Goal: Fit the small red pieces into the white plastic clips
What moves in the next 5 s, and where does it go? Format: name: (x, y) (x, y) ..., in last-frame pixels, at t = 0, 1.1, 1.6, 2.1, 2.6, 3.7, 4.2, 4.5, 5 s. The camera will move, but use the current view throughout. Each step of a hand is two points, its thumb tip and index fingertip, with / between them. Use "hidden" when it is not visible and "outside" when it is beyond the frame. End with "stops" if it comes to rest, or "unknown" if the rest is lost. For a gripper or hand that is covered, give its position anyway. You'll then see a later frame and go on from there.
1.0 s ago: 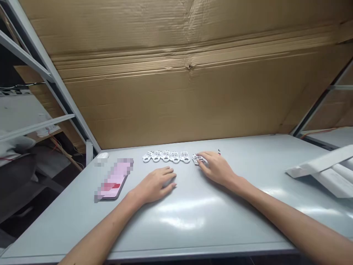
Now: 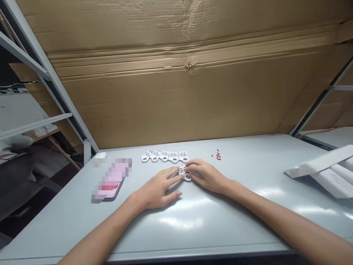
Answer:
white plastic clip: (185, 174) (186, 174) (186, 175) (186, 174) (186, 174) (185, 174) (186, 174) (195, 164) (196, 156)
right hand: (189, 173)/(184, 174) (199, 160)/(193, 153) (197, 156)/(195, 152) stops

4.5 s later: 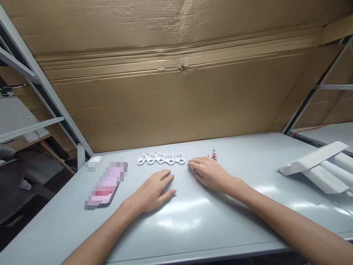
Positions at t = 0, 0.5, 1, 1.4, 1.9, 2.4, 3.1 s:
white plastic clip: (191, 166) (192, 157) (189, 157) (188, 157) (190, 156) stops
left hand: (176, 192)/(176, 178) (175, 192)/(176, 179) (156, 171)/(154, 159) (158, 171)/(156, 163) (162, 170)/(160, 165) (162, 170)/(159, 161) (166, 173)/(166, 164)
right hand: (192, 170)/(188, 173) (194, 166)/(192, 168) (188, 173)/(184, 162) (186, 179)/(180, 166) (188, 174)/(182, 163) (188, 171)/(183, 156) (184, 179)/(177, 163)

